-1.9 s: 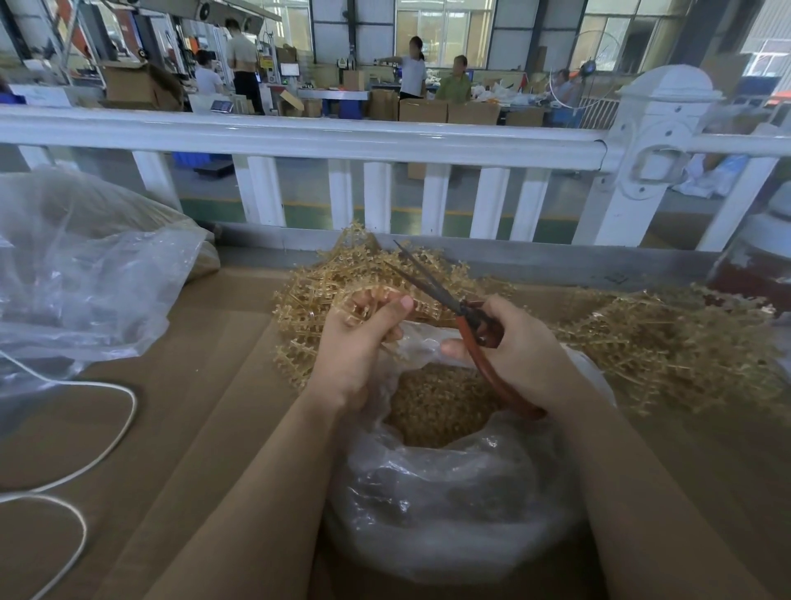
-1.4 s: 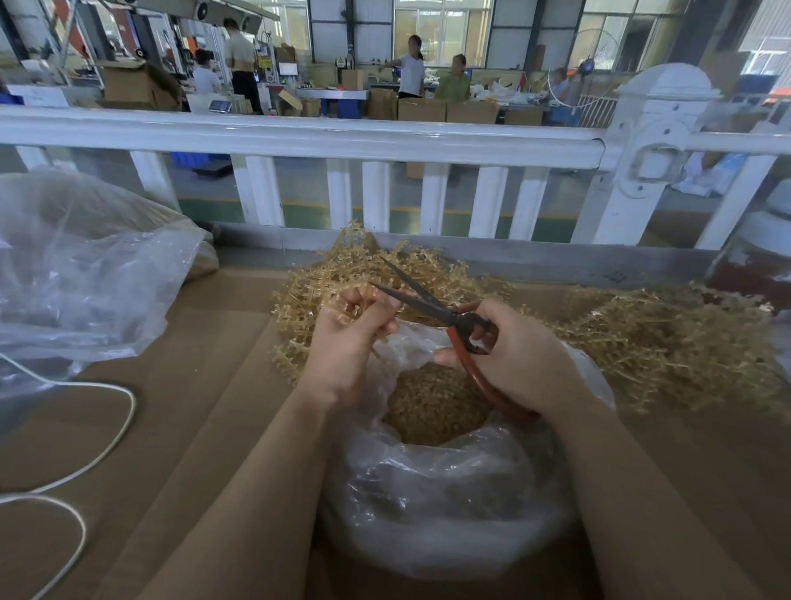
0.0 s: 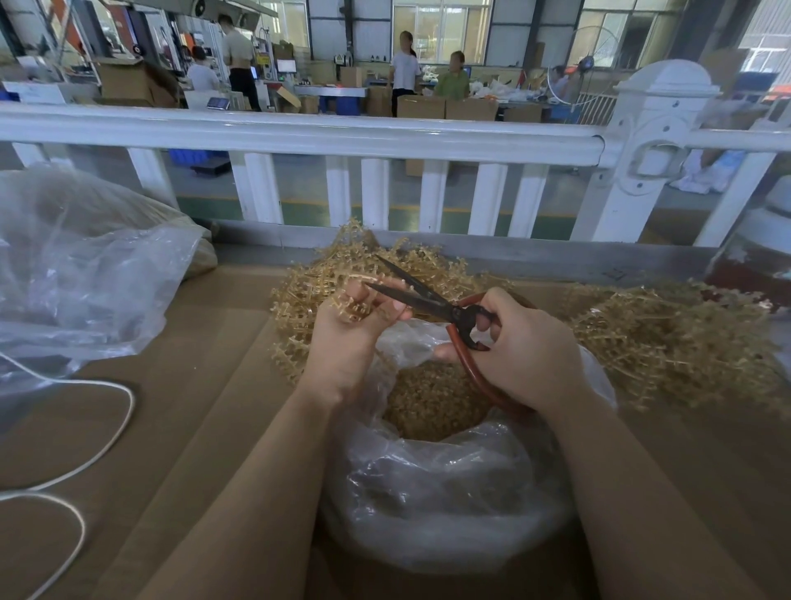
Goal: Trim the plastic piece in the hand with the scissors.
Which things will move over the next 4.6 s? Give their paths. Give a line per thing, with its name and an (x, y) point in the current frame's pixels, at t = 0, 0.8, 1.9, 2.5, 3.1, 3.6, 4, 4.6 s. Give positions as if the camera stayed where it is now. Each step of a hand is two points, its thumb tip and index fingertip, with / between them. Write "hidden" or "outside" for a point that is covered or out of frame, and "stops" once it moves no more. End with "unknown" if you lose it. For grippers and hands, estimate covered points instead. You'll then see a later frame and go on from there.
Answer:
red-handled scissors: (457, 317) (458, 318) (456, 300) (454, 301) (452, 312) stops
golden plastic sprig: (365, 301) (368, 305) (393, 312) (387, 302) stops
left hand: (404, 304)/(403, 290) (401, 303)/(400, 308) (432, 326)/(429, 326) (408, 299)/(411, 309) (401, 299)/(402, 299) (402, 300)/(402, 297) (415, 301)/(415, 295) (396, 288)/(398, 292)
right hand: (434, 345)/(481, 330) (436, 347)/(482, 336) (435, 328)/(447, 329) (427, 324)/(446, 322) (425, 342)/(454, 313) (429, 337)/(452, 309) (427, 336)/(452, 304) (432, 333)/(454, 311)

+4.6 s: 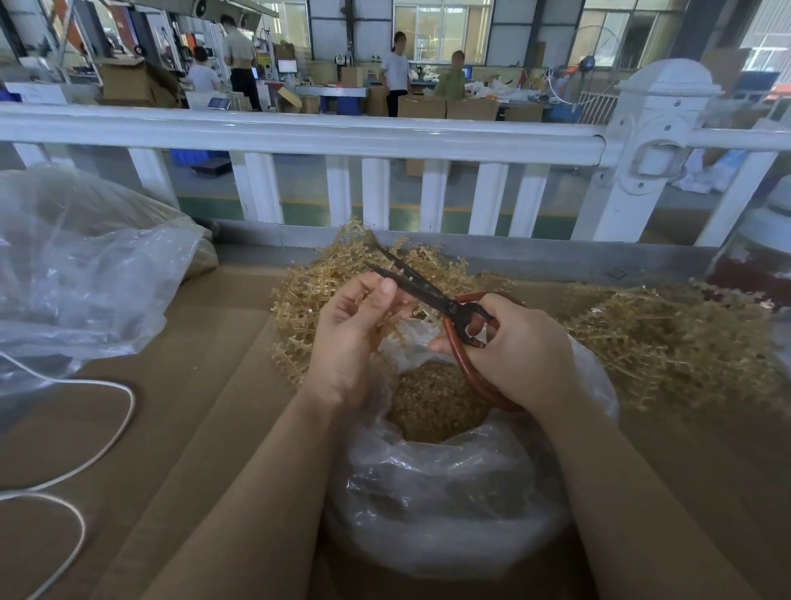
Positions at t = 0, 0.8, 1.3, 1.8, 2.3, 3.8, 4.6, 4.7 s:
red-handled scissors: (455, 312) (452, 313) (456, 310) (448, 312) (448, 310) (487, 273) stops
golden plastic sprig: (388, 302) (384, 300) (385, 302) (389, 303) (393, 306) (418, 305) (410, 302) (411, 301)
left hand: (395, 288)/(398, 292) (401, 294)/(403, 300) (392, 291)/(395, 290) (406, 304)/(411, 306) (413, 302)/(414, 306) (430, 330)/(414, 306) (417, 314)/(418, 316) (418, 312)/(417, 315)
right hand: (431, 333)/(453, 311) (423, 342)/(450, 317) (429, 340)/(454, 315) (420, 340)/(451, 316) (418, 339)/(447, 312) (453, 303)/(457, 311) (446, 296)/(456, 300) (447, 296)/(458, 299)

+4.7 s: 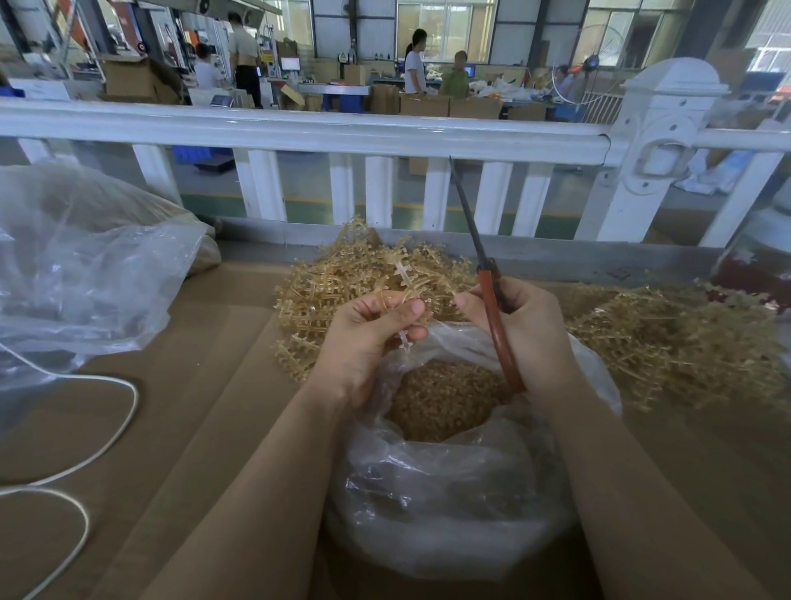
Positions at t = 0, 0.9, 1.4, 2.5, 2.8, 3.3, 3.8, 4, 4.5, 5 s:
red-handled scissors: (487, 271) (501, 264) (484, 270) (473, 267) (465, 285) (461, 322) (458, 323) stops
golden plastic sprig: (417, 299) (424, 293) (413, 302) (415, 299) (384, 294) (361, 292) (374, 294) stops
left hand: (424, 310)/(423, 313) (403, 296)/(401, 299) (391, 303)/(405, 287) (431, 320)/(432, 317) (400, 298)/(401, 297) (369, 289)/(366, 285) (392, 302)/(390, 296) (395, 304)/(390, 294) (392, 300)/(389, 293) (383, 305)/(383, 294)
right hand: (452, 294)/(463, 298) (469, 275)/(460, 294) (439, 324)/(466, 319) (430, 307)/(454, 306) (435, 319)/(451, 297) (439, 352)/(463, 331) (435, 352)/(471, 342) stops

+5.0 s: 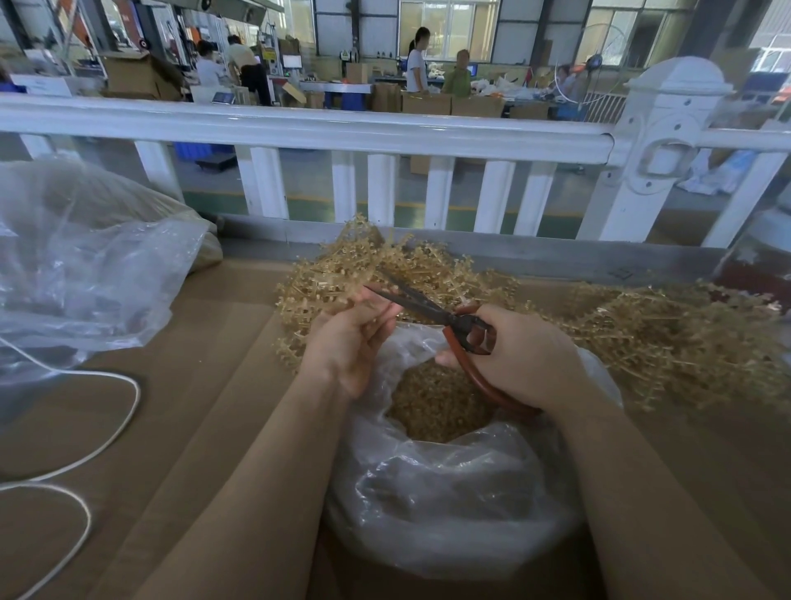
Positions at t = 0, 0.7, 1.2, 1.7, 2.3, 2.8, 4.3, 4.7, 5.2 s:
golden plastic sprig: (373, 296) (380, 298) (388, 296) (387, 293) (397, 298) (400, 298) (391, 294) (387, 296) (379, 297)
left hand: (385, 302)/(385, 291) (402, 307)/(395, 302) (410, 313)/(407, 309) (393, 298)/(405, 303) (410, 300)/(415, 303) (414, 301)/(419, 302) (403, 295)/(406, 302) (396, 295)/(396, 302) (385, 289)/(384, 289)

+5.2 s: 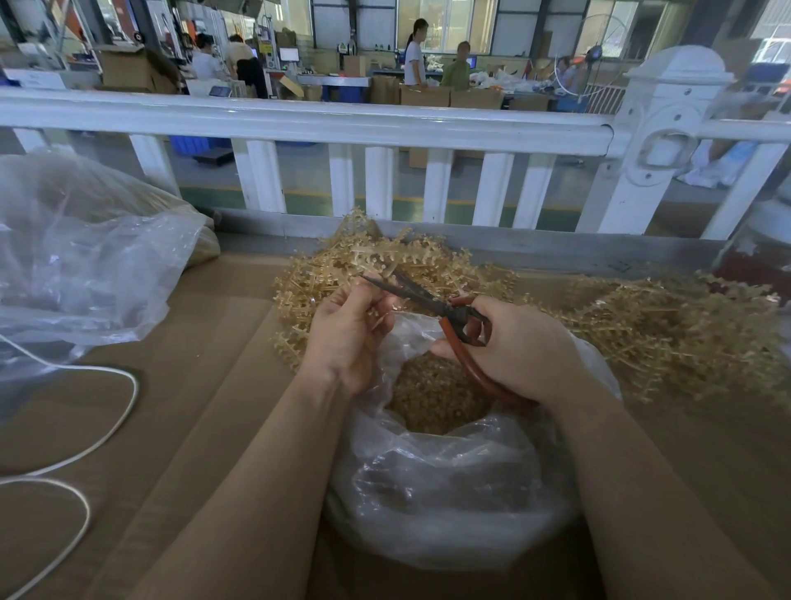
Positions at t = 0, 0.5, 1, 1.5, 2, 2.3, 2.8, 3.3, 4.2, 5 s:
golden plastic sprig: (377, 291) (365, 285) (381, 285) (384, 290) (386, 287) (389, 286) (393, 286) (397, 286) (383, 288) (391, 299)
left hand: (384, 283)/(382, 283) (367, 278)/(368, 284) (391, 281)/(396, 289) (404, 294)/(404, 296) (407, 294)/(408, 295) (409, 295)/(407, 294) (403, 293)/(409, 296) (411, 292)/(409, 297) (392, 286)/(391, 280) (402, 293)/(402, 299)
right hand: (431, 342)/(462, 328) (432, 338)/(465, 328) (427, 334)/(462, 321) (427, 332)/(470, 324) (424, 327)/(475, 320) (421, 327)/(478, 323) (423, 329)/(478, 326) (422, 329)/(462, 318) (423, 330)/(470, 322) (429, 327)/(483, 326)

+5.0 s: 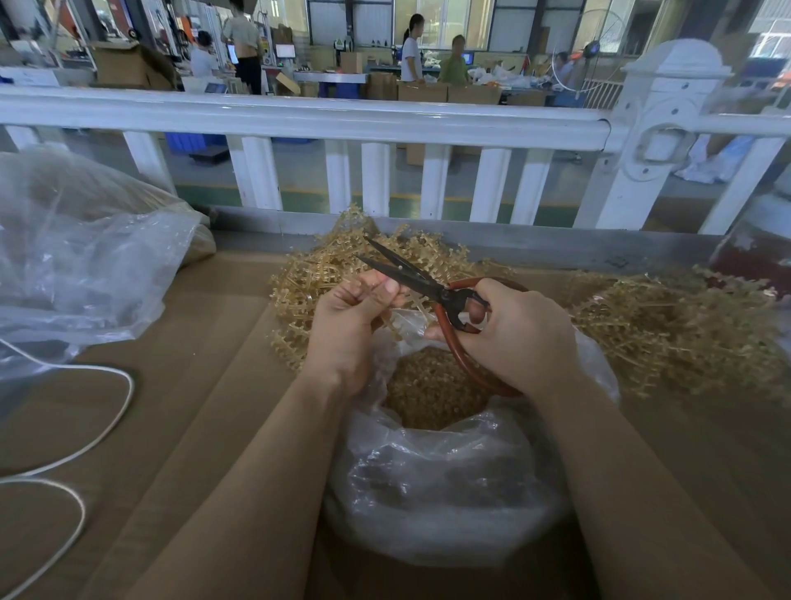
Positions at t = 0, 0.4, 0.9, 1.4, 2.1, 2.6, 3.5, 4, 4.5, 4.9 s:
red-handled scissors: (449, 297) (440, 304) (469, 262) (454, 260) (460, 273) (480, 251) (508, 234) (499, 236) (457, 259) (446, 297)
golden plastic sprig: (387, 296) (371, 293) (386, 289) (407, 295) (393, 281) (403, 260) (435, 301) (456, 314) (378, 260) (380, 270)
left hand: (398, 290)/(399, 295) (371, 284)/(371, 283) (383, 276)/(383, 266) (406, 285)/(409, 278) (400, 285)/(398, 280) (402, 285)/(393, 269) (412, 274)/(418, 282) (449, 325)/(449, 325) (368, 260)/(375, 265) (379, 275)/(379, 266)
right hand: (425, 324)/(479, 322) (418, 326)/(450, 315) (442, 291)/(456, 286) (424, 299)/(441, 289) (444, 302)/(452, 290) (449, 280)/(464, 262) (458, 277)/(478, 276) (450, 279)/(468, 276) (421, 294)/(443, 286) (417, 326)/(445, 298)

